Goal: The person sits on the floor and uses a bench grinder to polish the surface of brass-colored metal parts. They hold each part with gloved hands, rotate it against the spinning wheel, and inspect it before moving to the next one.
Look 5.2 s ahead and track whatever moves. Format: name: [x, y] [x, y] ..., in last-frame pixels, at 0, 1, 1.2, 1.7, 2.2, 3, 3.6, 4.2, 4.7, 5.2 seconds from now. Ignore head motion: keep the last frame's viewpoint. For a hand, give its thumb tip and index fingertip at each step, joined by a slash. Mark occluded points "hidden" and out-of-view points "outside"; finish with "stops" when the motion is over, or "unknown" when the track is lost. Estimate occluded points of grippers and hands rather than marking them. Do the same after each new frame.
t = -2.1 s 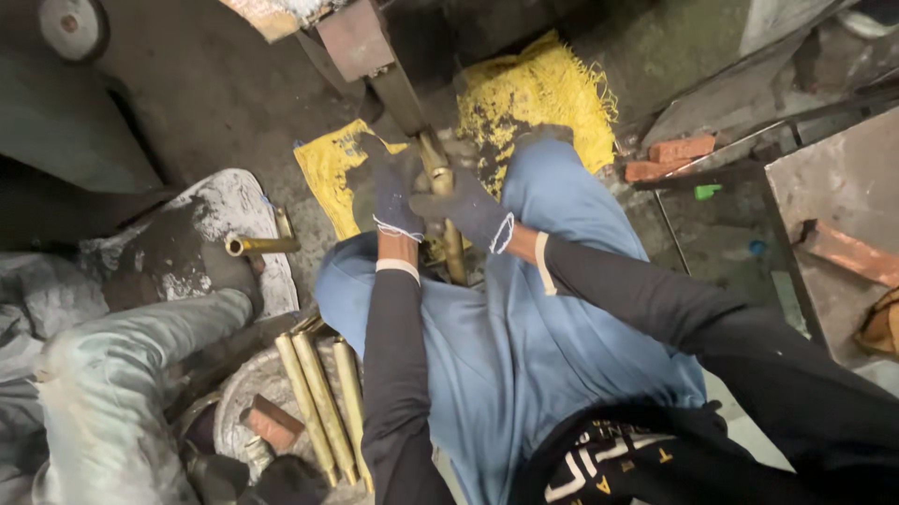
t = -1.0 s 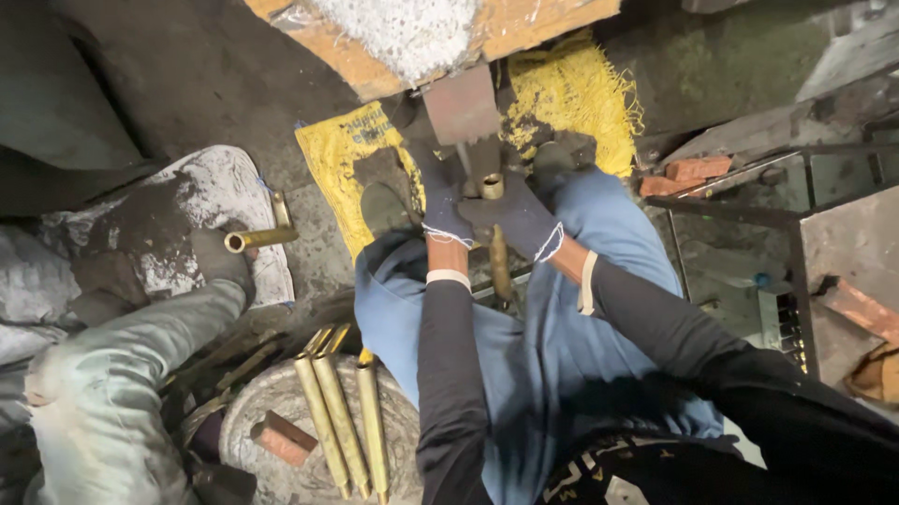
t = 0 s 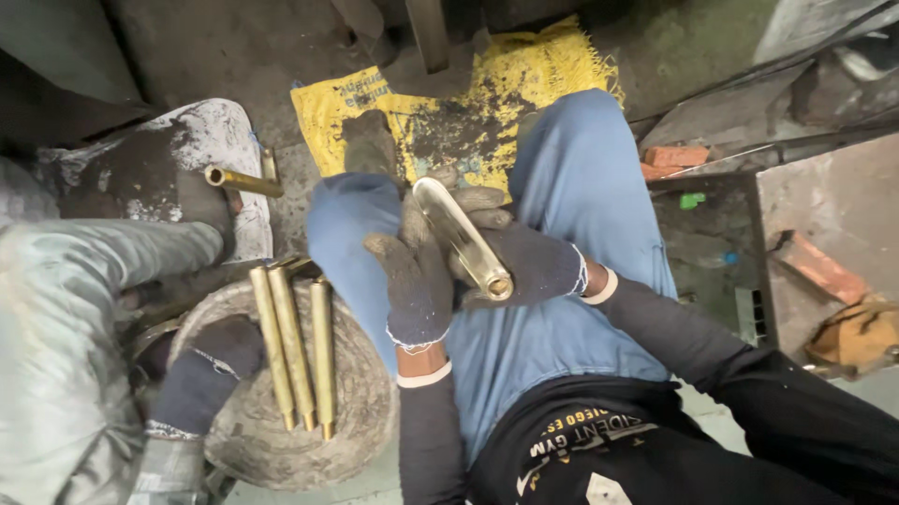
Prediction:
brass faucet spout pipe: [462, 238] [451, 122] [451, 126] [448, 112] [441, 119] [453, 242] [487, 195] [458, 110] [436, 168] [486, 257]
left hand: [415, 217]/[423, 183] [402, 101]/[433, 94] [409, 95]/[437, 87] [415, 92]/[433, 81] [408, 91]/[415, 77] [403, 224]/[416, 178] [464, 163]/[469, 135] [435, 94]/[436, 102] [392, 142]/[410, 131] [449, 241]/[443, 215]
right hand: [468, 309]/[466, 278] [421, 145]/[430, 137] [417, 143]/[428, 138] [421, 144]/[430, 141] [424, 145]/[434, 145] [475, 322]/[463, 284] [479, 256]/[467, 231] [433, 147]/[437, 130] [455, 231]/[441, 208] [503, 333]/[478, 295]

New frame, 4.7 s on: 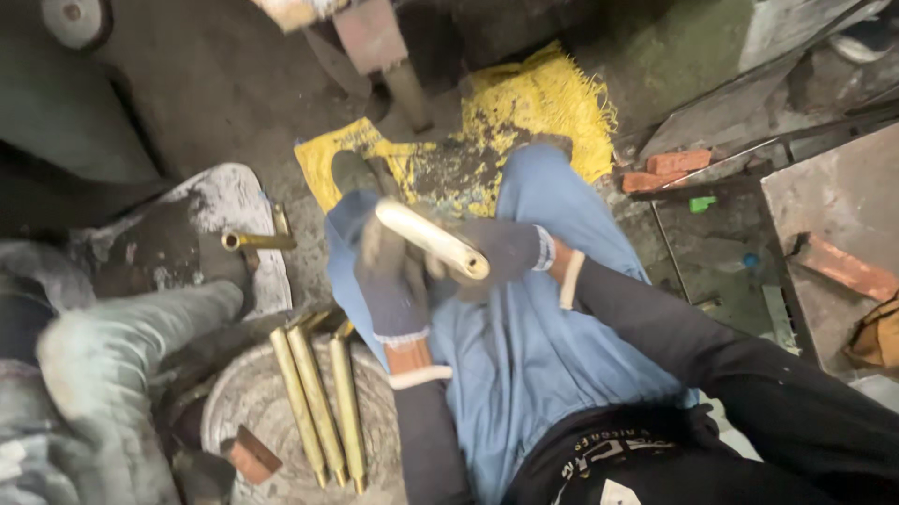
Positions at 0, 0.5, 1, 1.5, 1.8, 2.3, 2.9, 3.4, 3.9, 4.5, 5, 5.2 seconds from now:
brass faucet spout pipe: [431, 238] [486, 322] [528, 238] [468, 308] [434, 241] [418, 178] [472, 269] [510, 364] [496, 336] [422, 188] [424, 185] [440, 195]
left hand: [388, 223]/[404, 208] [448, 315]/[441, 289] [487, 332]/[459, 271] [460, 310]/[447, 304] [415, 263]/[407, 255] [420, 221]/[415, 200] [482, 293]/[474, 279] [532, 357]/[526, 350] [510, 355]/[503, 342] [433, 224]/[439, 220] [434, 211]/[442, 205] [453, 233]/[458, 225]
right hand: [456, 294]/[441, 273] [512, 392]/[484, 357] [516, 309]/[489, 277] [522, 284]/[494, 232] [479, 207]/[450, 187] [443, 143]/[432, 150] [474, 224]/[449, 220] [523, 330]/[482, 310] [503, 292]/[471, 284] [435, 150]/[432, 160] [439, 146]/[438, 159] [466, 150]/[454, 159]

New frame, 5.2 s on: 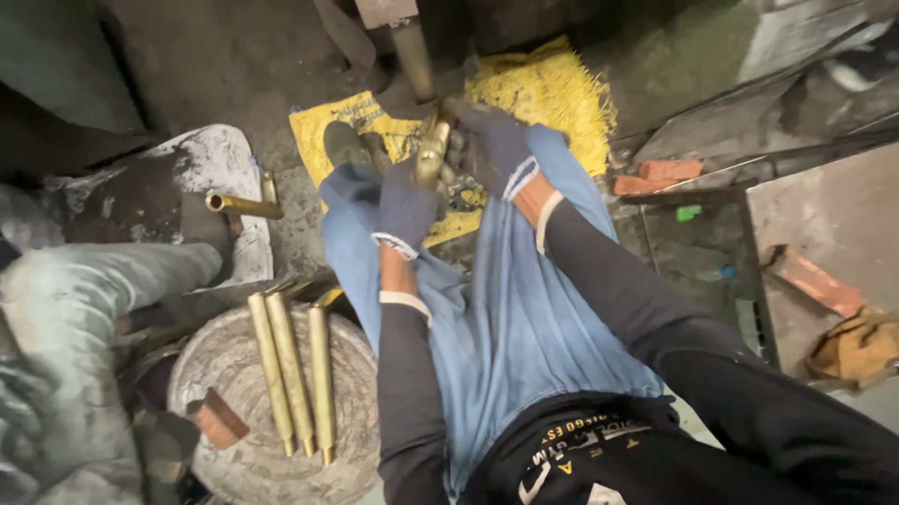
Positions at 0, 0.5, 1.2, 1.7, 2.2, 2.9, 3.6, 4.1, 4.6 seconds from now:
brass faucet spout pipe: [433, 147] [478, 263] [468, 287] [437, 200] [420, 144] [407, 148] [455, 252] [455, 246] [472, 253]
left hand: [442, 187]/[448, 180] [461, 263]/[459, 245] [458, 284]/[451, 274] [433, 244]/[433, 231] [427, 179]/[421, 166] [428, 189]/[427, 180] [447, 258]/[440, 244] [444, 254]/[439, 243] [470, 249]/[461, 231]
right hand: [463, 102]/[450, 111] [538, 262]/[524, 223] [519, 274]/[503, 239] [472, 172]/[444, 168] [437, 106]/[424, 114] [420, 109]/[403, 120] [497, 246]/[467, 209] [491, 233]/[464, 205] [508, 252]/[486, 218]

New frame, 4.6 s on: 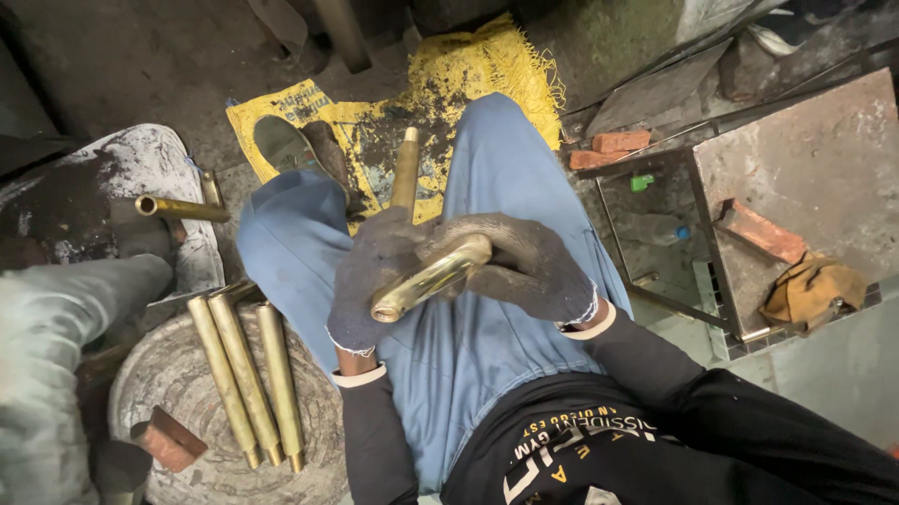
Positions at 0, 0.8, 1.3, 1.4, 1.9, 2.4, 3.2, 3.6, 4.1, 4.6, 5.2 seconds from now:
brass faucet spout pipe: [431, 278] [467, 264] [460, 254] [459, 254] [457, 251] [456, 241] [442, 255] [451, 262] [461, 273] [444, 248] [463, 136]
long reddish polishing compound bar: [763, 231] [763, 231] [763, 231] [763, 231] [763, 231] [763, 231] [752, 220] [751, 217] [748, 216] [787, 233] [759, 230]
left hand: [430, 268]/[418, 252] [482, 288]/[479, 256] [476, 280]/[480, 257] [475, 279]/[479, 257] [474, 279]/[474, 255] [466, 269]/[466, 251] [454, 289]/[462, 281] [462, 289]/[456, 272] [463, 304]/[456, 286] [448, 291]/[457, 278] [460, 218]/[439, 196]
right hand: [466, 282]/[441, 241] [487, 233]/[458, 208] [476, 217]/[443, 200] [474, 215]/[442, 197] [472, 217]/[442, 196] [475, 204]/[448, 182] [734, 236]/[767, 213] [737, 230]/[761, 210] [736, 226]/[757, 214] [737, 203]/[762, 178] [464, 114]/[441, 126]

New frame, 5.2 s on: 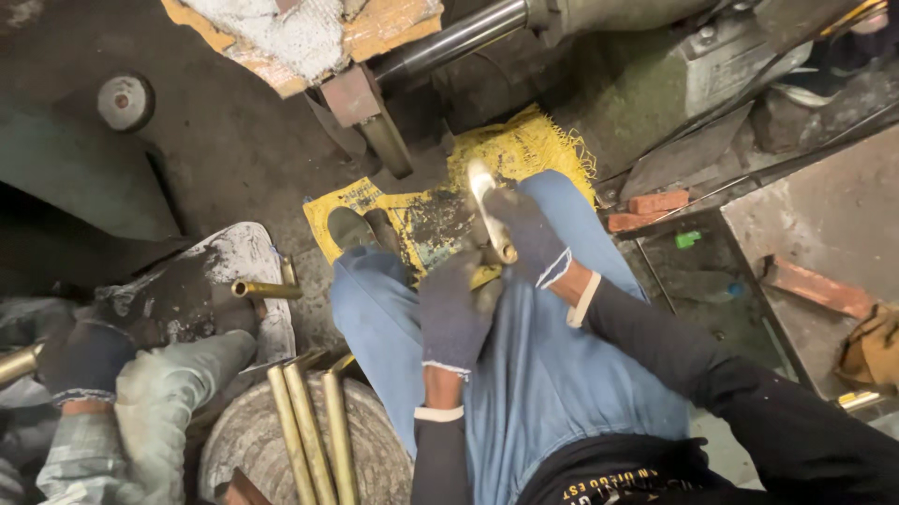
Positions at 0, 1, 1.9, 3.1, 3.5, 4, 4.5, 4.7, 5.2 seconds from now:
brass faucet spout pipe: [490, 213] [451, 123] [450, 121] [447, 134] [512, 293] [513, 331] [504, 277] [488, 282] [423, 256]
long reddish polishing compound bar: [819, 286] [819, 286] [819, 286] [819, 286] [819, 286] [819, 286] [819, 286] [819, 286] [792, 275]
left hand: [492, 279]/[474, 262] [425, 275]/[411, 256] [423, 274]/[411, 258] [422, 280]/[413, 264] [421, 284]/[416, 268] [419, 283]/[415, 267] [491, 321]/[473, 289] [495, 309]/[474, 293] [421, 287]/[407, 275]
right hand: [489, 196]/[472, 206] [439, 92]/[433, 104] [436, 88]/[432, 101] [432, 115]/[435, 128] [506, 278]/[489, 278] [507, 319]/[489, 318] [510, 263]/[499, 247] [515, 272]/[505, 241] [763, 271]/[781, 243]

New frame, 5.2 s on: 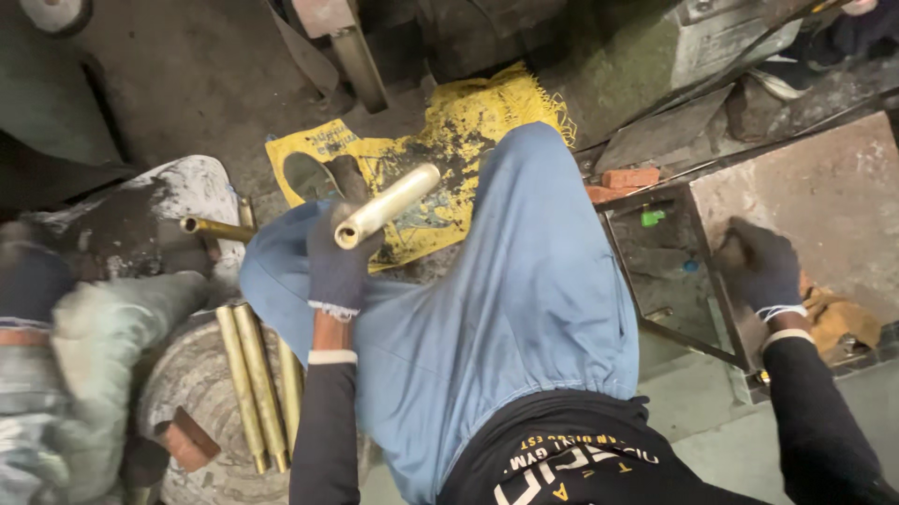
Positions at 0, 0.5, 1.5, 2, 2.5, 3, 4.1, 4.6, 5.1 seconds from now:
brass faucet spout pipe: [386, 205] [368, 170] [330, 172] [376, 235] [349, 167] [361, 154] [356, 167] [396, 269] [387, 211]
long reddish polishing compound bar: [744, 254] [447, 179] [660, 156] [745, 233] stops
left hand: [383, 237]/[369, 223] [374, 201]/[355, 185] [347, 213]/[334, 204] [377, 252]/[357, 240] [357, 197]/[339, 167] [372, 167]/[356, 157] [371, 180]/[348, 166] [400, 268]/[383, 258] [396, 236]/[372, 211]
right hand: [718, 249]/[739, 223] [445, 159]/[440, 155] [645, 131]/[660, 117] [452, 202]/[438, 169] [379, 148]/[364, 151] [382, 123]/[373, 133] [368, 133]/[361, 146] [420, 221]/[395, 221] [412, 175]/[389, 175]

